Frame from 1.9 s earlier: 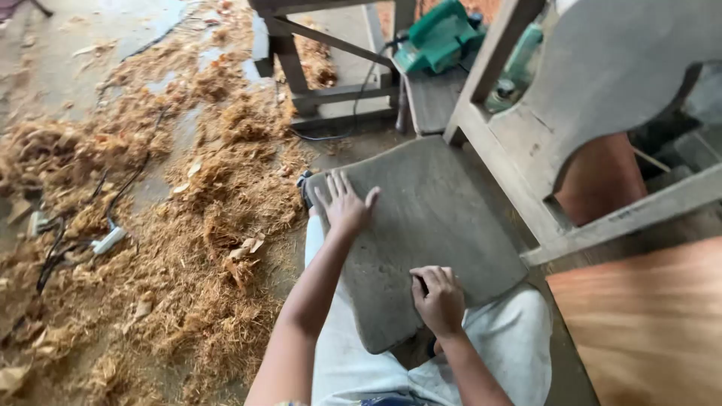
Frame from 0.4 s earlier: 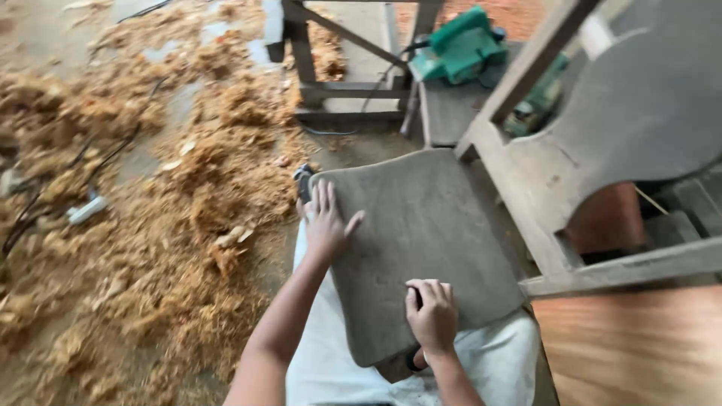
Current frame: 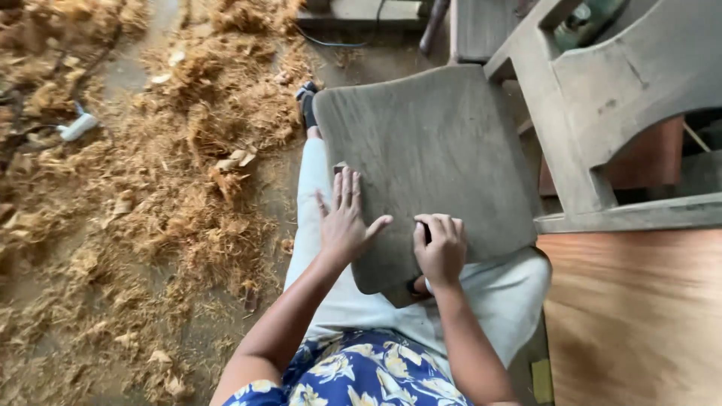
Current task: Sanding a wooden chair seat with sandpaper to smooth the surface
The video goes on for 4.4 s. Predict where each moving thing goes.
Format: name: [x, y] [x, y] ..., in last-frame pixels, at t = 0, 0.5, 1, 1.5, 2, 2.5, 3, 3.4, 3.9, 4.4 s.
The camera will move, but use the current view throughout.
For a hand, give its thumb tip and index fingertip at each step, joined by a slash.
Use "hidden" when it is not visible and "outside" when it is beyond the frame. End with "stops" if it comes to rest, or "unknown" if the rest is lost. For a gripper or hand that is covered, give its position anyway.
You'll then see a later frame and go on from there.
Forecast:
left hand: [393, 220]/[355, 174] [392, 219]/[353, 175] [391, 139]/[349, 105] [377, 110]/[347, 81] [399, 131]/[376, 97] [396, 158]/[369, 121] [414, 202]/[394, 165] [424, 179]/[404, 143] [421, 111]/[398, 76] [430, 105]/[413, 71]
right hand: [419, 226]/[417, 220] [401, 220]/[400, 218] [401, 215]/[399, 208] [408, 210]/[406, 202] [425, 202]/[438, 187] [429, 203]/[429, 187] [444, 201]/[442, 188] [465, 195]/[463, 180] [449, 199]/[456, 185] [453, 183]/[459, 164]

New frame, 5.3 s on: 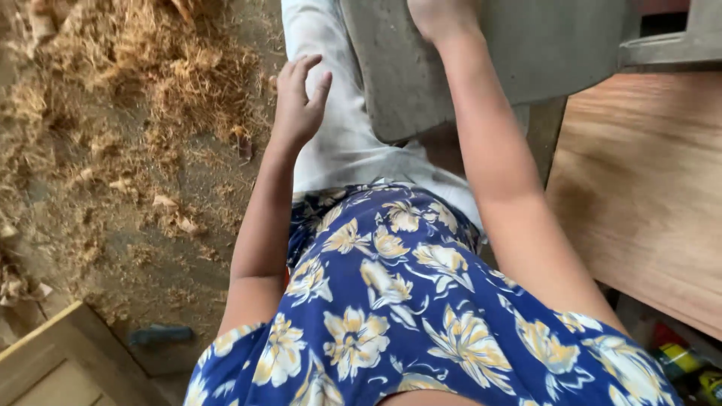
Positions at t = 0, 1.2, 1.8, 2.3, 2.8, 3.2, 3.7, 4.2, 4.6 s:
small piece of sandpaper: hidden [395, 8] [377, 8] [405, 108] [389, 120] outside outside outside [415, 95]
left hand: [329, 82]/[322, 65] [282, 119]/[280, 120] [297, 85]/[340, 82] [300, 78]/[350, 70] [297, 76]/[344, 77] [290, 85]/[339, 77] [290, 81]/[332, 77] [294, 82]/[330, 81] [296, 67]/[329, 73]

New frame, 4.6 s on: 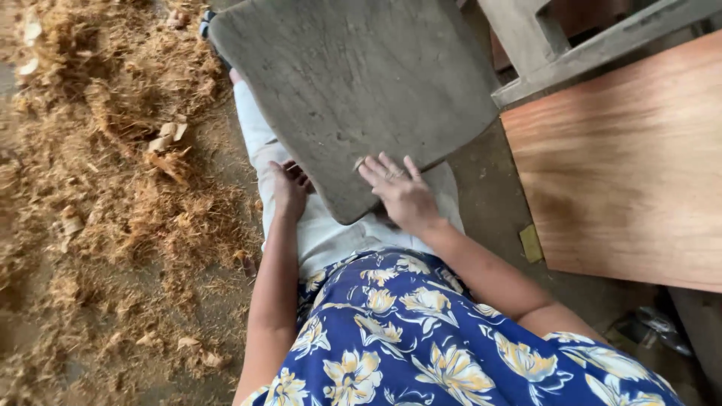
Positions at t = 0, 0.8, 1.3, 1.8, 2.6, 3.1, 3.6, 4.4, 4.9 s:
small piece of sandpaper: [363, 167] [327, 58] [363, 55] [383, 112] [359, 4] [401, 96] [400, 109] outside [432, 4]
left hand: [267, 157]/[297, 156] [318, 148]/[268, 135] [365, 156]/[322, 126] [362, 162]/[324, 133] [360, 159]/[333, 129] [363, 164]/[341, 134] [361, 161]/[341, 131] [362, 153]/[344, 126] [363, 154]/[346, 128]
right hand: [369, 183]/[356, 158] [324, 88]/[314, 60] [359, 80]/[355, 49] [387, 135]/[379, 110] [359, 36]/[355, 5] [393, 120]/[388, 91] [401, 132]/[392, 106] outside [427, 29]/outside

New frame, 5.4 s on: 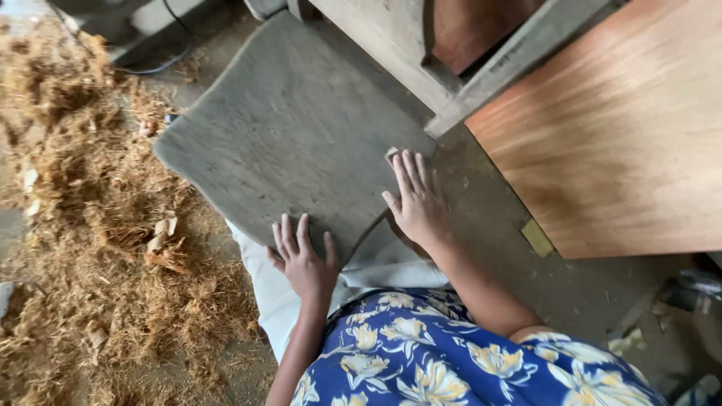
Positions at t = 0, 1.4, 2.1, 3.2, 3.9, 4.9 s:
small piece of sandpaper: [394, 157] [338, 93] [343, 161] [375, 150] [387, 188] [342, 217]
left hand: [327, 233]/[305, 213] [329, 240]/[309, 225] [325, 234]/[306, 219] [326, 231]/[290, 217] [319, 226]/[278, 218] [309, 234]/[275, 227]
right hand: [377, 184]/[392, 147] [342, 119]/[331, 95] [356, 166]/[342, 161] [374, 179]/[369, 162] [393, 206]/[387, 195] [373, 238]/[347, 214]

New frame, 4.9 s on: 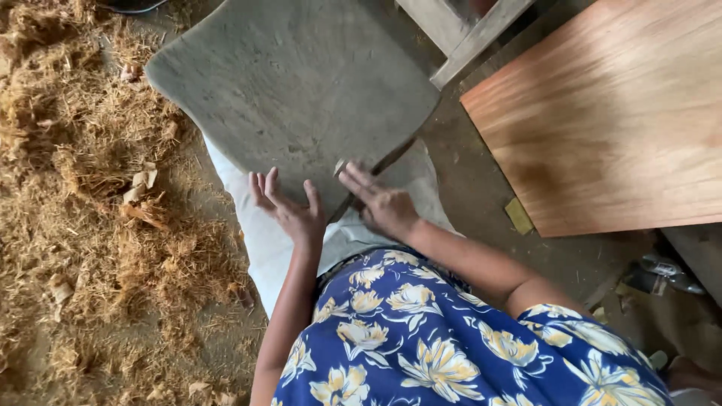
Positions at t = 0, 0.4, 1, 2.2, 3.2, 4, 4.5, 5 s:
grey wooden chair: [296, 88] [305, 94] [380, 65] [435, 71] [420, 31] stops
small piece of sandpaper: [343, 169] [379, 144] [449, 108] [500, 61] [334, 50] [312, 44] [333, 16] [355, 111]
left hand: [310, 183]/[275, 172] [289, 182]/[259, 178] [372, 172]/[387, 176] [341, 161]/[347, 169] [249, 52]/[289, 49] [244, 55]/[279, 49] [261, 57]/[313, 47] [257, 60]/[315, 62]
right hand: [373, 194]/[349, 166] [396, 177]/[375, 151] [456, 133]/[453, 105] [504, 81]/[496, 63] [332, 83]/[325, 59] [309, 72]/[301, 41] [340, 53]/[327, 28] [358, 130]/[342, 109]

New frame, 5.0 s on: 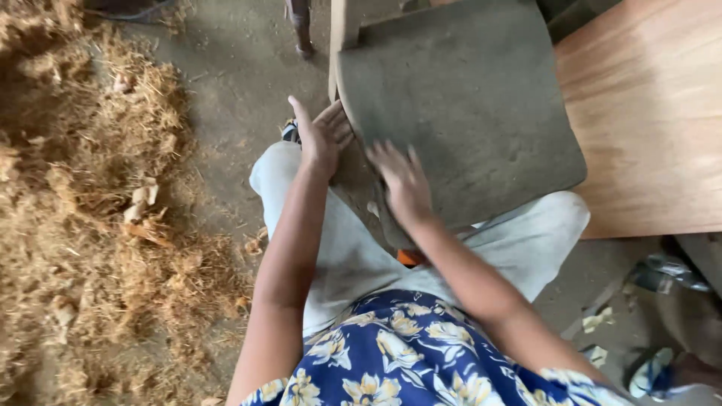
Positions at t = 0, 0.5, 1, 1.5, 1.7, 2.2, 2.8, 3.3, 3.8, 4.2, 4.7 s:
grey wooden chair: [457, 113] [457, 113] [457, 113] [457, 113] [457, 113] [457, 113] [457, 113] [457, 113] [451, 100] [452, 94] [449, 94]
small piece of sandpaper: [378, 152] [400, 206] [397, 169] [393, 88] [415, 190] [368, 142] [367, 184] [387, 206] [440, 146] [576, 140] [459, 139]
left hand: [287, 96]/[339, 99] [282, 94]/[337, 91] [283, 88]/[340, 82] [286, 92]/[346, 81] [289, 83]/[352, 78] [276, 79]/[341, 67] [275, 79]/[332, 64] [278, 85]/[338, 75] [288, 79]/[325, 78] [292, 82]/[325, 86] [306, 90]/[327, 96]
right hand: [379, 170]/[365, 149] [409, 225]/[395, 203] [407, 195]/[393, 168] [387, 117]/[389, 93] [411, 214]/[409, 188] [375, 166]/[362, 139] [377, 205]/[364, 180] [400, 227]/[389, 212] [446, 177]/[444, 155] [584, 133]/[586, 116] [459, 159]/[453, 145]

